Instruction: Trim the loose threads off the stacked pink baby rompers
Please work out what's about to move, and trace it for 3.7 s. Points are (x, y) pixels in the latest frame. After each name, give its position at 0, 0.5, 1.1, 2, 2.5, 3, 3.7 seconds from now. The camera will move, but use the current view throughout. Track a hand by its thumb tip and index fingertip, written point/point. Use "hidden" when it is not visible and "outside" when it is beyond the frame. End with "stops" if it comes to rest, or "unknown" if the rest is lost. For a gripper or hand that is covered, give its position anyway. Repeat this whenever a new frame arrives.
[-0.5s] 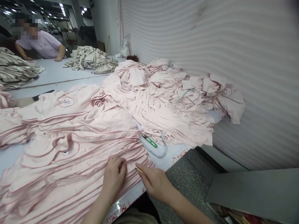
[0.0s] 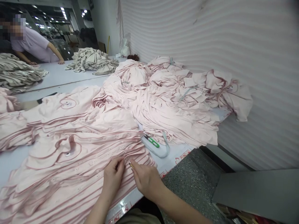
small yellow thread snips: (132, 166) (133, 169) (118, 178) (104, 192) (102, 189) (88, 206) (84, 207)
left hand: (123, 161)/(125, 160) (122, 160)/(124, 160) (109, 170)/(111, 169) (91, 187)/(95, 183) (93, 191)/(98, 188) (72, 202)/(77, 197) (69, 203)/(75, 197)
right hand: (133, 172)/(128, 160) (136, 172)/(130, 162) (121, 184)/(116, 171) (107, 198)/(102, 189) (110, 200)/(102, 184) (91, 213)/(86, 203) (86, 216)/(84, 198)

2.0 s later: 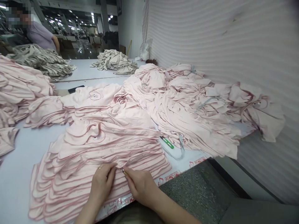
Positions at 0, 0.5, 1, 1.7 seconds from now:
small yellow thread snips: (125, 173) (121, 171) (111, 181) (107, 182)
left hand: (114, 167)/(116, 165) (115, 170)/(118, 169) (99, 174)/(102, 173) (97, 175)/(100, 172)
right hand: (129, 178)/(124, 171) (128, 183)/(121, 167) (115, 187)/(110, 179) (110, 189)/(107, 174)

